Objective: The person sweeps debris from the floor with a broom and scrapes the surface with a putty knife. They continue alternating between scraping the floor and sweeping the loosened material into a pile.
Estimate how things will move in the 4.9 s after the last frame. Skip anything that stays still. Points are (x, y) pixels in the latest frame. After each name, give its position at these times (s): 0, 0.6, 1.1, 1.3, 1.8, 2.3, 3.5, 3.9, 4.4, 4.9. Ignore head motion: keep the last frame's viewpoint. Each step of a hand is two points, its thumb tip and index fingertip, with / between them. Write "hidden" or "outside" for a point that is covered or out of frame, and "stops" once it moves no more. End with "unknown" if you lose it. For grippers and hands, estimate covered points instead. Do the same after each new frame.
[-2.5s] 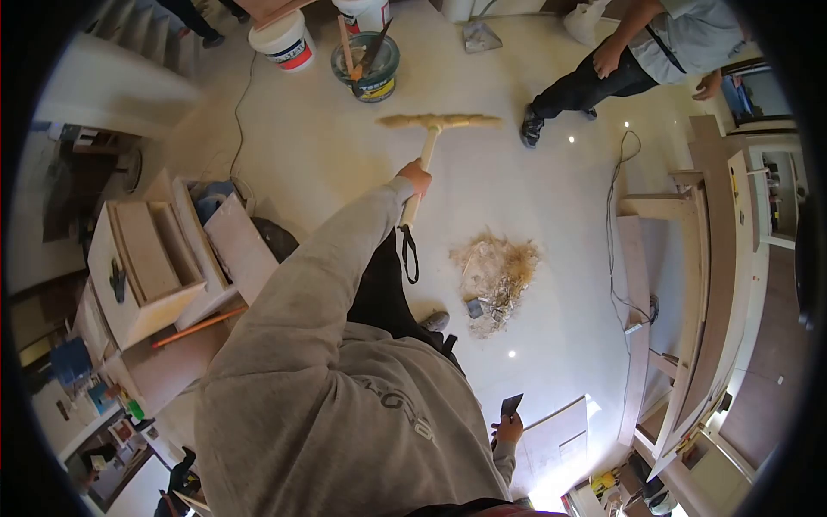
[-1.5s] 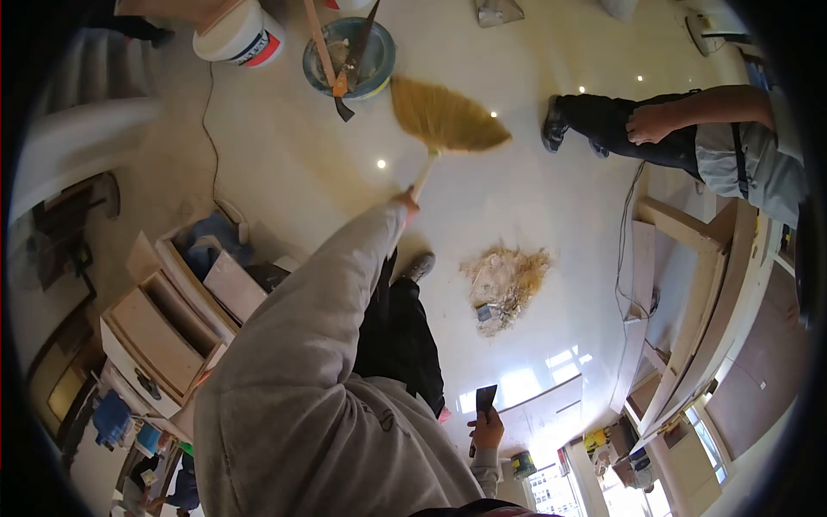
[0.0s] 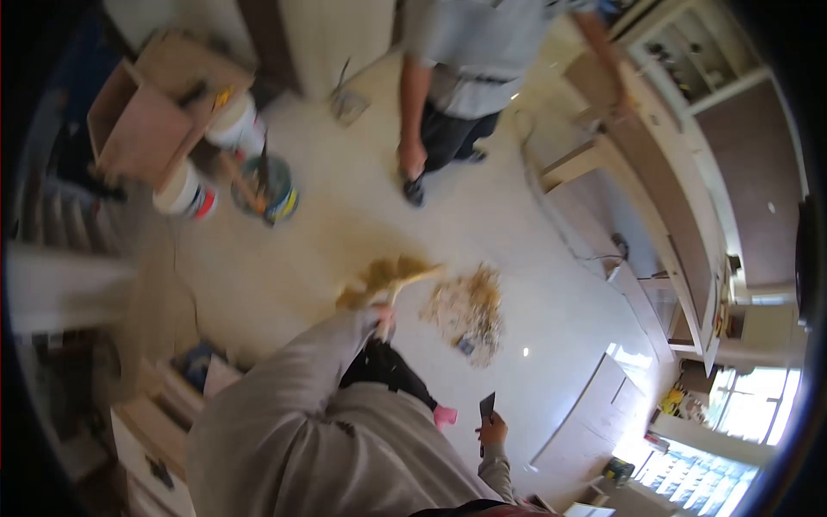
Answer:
yellow grass broom: (390, 287) (329, 261) (320, 273) (349, 285) (438, 300) (433, 310) (373, 327) (340, 317) (312, 313) (339, 306)
putty knife with black and yellow handle: (487, 410) (440, 386) (416, 461) (404, 482) (458, 459) (478, 406) (316, 337) (306, 325) (284, 326) (294, 319)
left hand: (395, 314)/(392, 319) (313, 297)/(310, 299) (349, 300)/(349, 296) (386, 314)/(385, 310) (440, 315)/(438, 313) (392, 310)/(396, 315) (336, 343)/(340, 346) (321, 338)/(320, 338) (301, 338)/(303, 342) (324, 334)/(325, 338)
right hand: (489, 416)/(488, 411) (439, 397)/(441, 389) (412, 467)/(412, 463) (401, 488)/(402, 483) (454, 465)/(456, 461) (472, 417)/(478, 409) (321, 368)/(335, 351) unknown

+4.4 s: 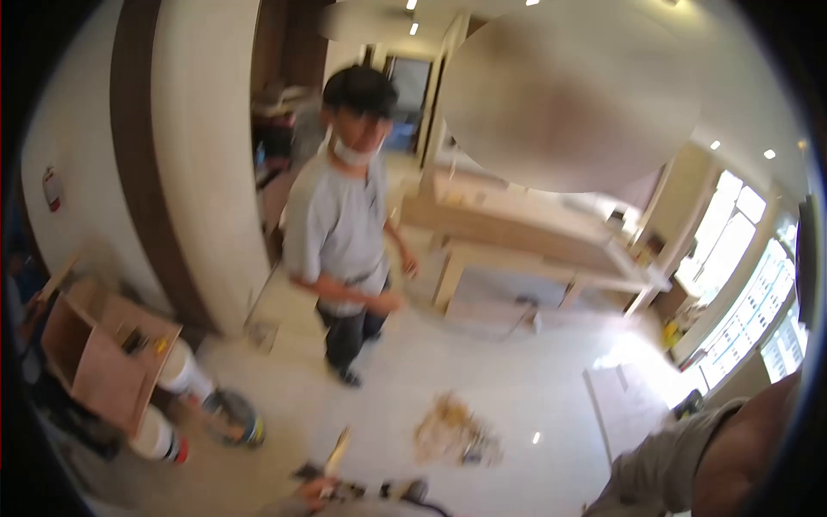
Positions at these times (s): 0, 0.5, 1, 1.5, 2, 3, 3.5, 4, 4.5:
yellow grass broom: (335, 459) (350, 445) (355, 449) (346, 454) (339, 452) (374, 402) (396, 388) (415, 389) (421, 395)
putty knife with black and yellow handle: (320, 478) (325, 470) (334, 470) (324, 475) (319, 473) (352, 425) (365, 409) (396, 400) (358, 376)
left hand: (337, 480)/(340, 483) (352, 467)/(354, 472) (350, 473)/(349, 475) (339, 477)/(338, 479) (334, 474)/(334, 476) (369, 432)/(375, 430) (380, 417)/(381, 413) (414, 405)/(415, 404) (369, 376)/(376, 384)
right hand: (699, 447)/(722, 384) (697, 427)/(727, 370) outside/(623, 452) outside outside/(525, 500) (380, 438)/(378, 426) (393, 407)/(388, 416) (391, 418)/(386, 424) (413, 415)/(417, 415)

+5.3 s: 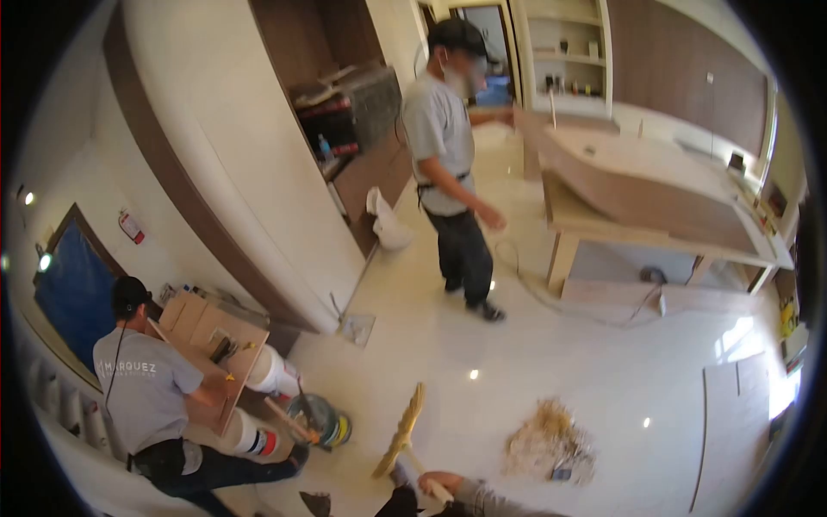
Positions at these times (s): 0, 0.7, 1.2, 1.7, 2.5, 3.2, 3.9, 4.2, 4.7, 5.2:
yellow grass broom: (402, 439) (493, 453) hidden hidden (413, 286) (360, 250) (359, 240) (346, 219) (329, 220) (339, 222)
putty knife with black and yellow handle: (318, 505) outside hidden hidden hidden (343, 265) (336, 210) (332, 212) (314, 217) (310, 221)
left hand: (331, 515)/outside outside unknown
right hand: (425, 479)/(421, 481) (501, 493)/(503, 494) unknown

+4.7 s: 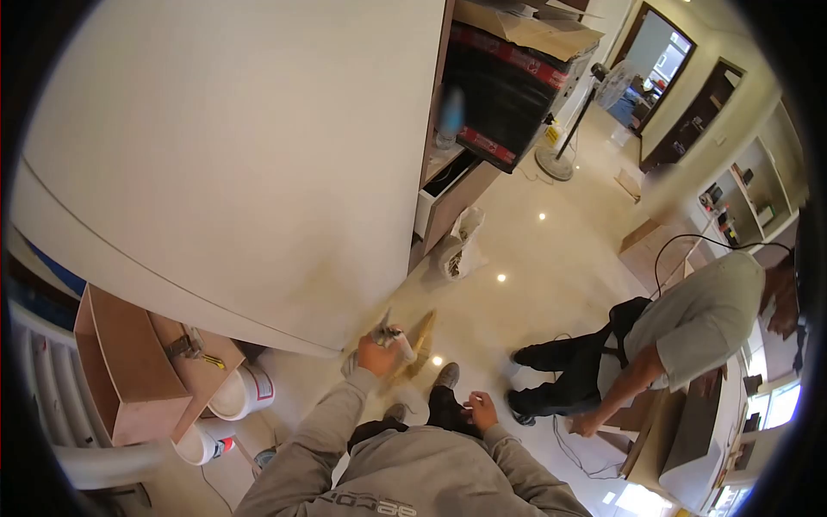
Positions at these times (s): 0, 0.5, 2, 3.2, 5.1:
yellow grass broom: (411, 352) (409, 321) (455, 300) stops
putty knife with black and yellow handle: (382, 328) (364, 282) (450, 273) hidden hidden
left hand: (399, 342)/(395, 331) (373, 291)/(367, 286) (449, 281)/(435, 280) (476, 296)/(461, 285) unknown
right hand: (471, 396)/(471, 393) (536, 377)/(536, 377) (503, 366)/(500, 373) (461, 440)/(461, 442) unknown

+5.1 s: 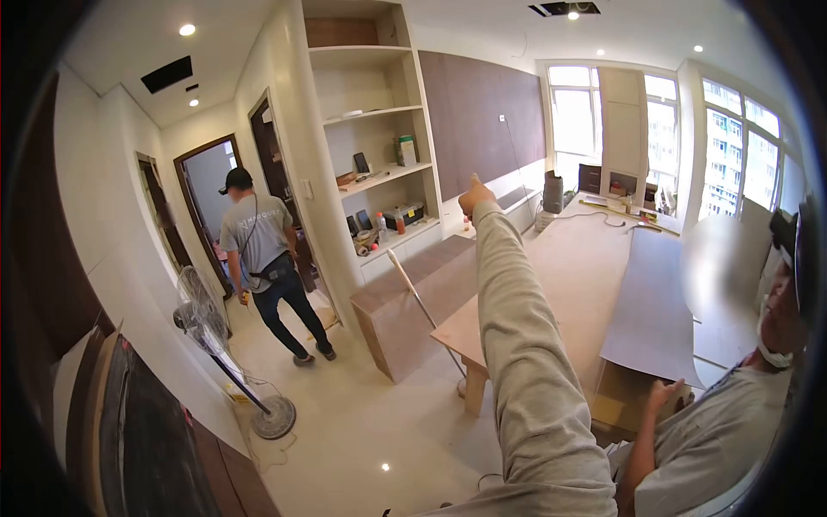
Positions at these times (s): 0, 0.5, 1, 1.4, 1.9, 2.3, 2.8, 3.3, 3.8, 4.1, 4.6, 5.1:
putty knife with black and yellow handle: hidden hidden hidden (365, 437) (471, 484) (368, 434) (341, 403) (332, 385) (320, 381) (340, 401) (156, 280) (172, 253)

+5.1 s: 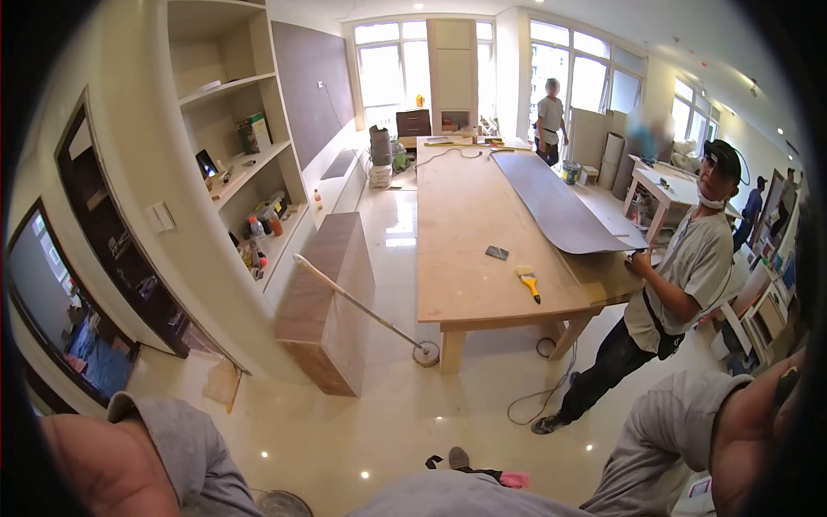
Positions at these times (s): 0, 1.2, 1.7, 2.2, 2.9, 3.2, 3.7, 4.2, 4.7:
putty knife with black and yellow handle: hidden hidden hidden (531, 439) (534, 448) (521, 434) (570, 410) (579, 373) (545, 464)

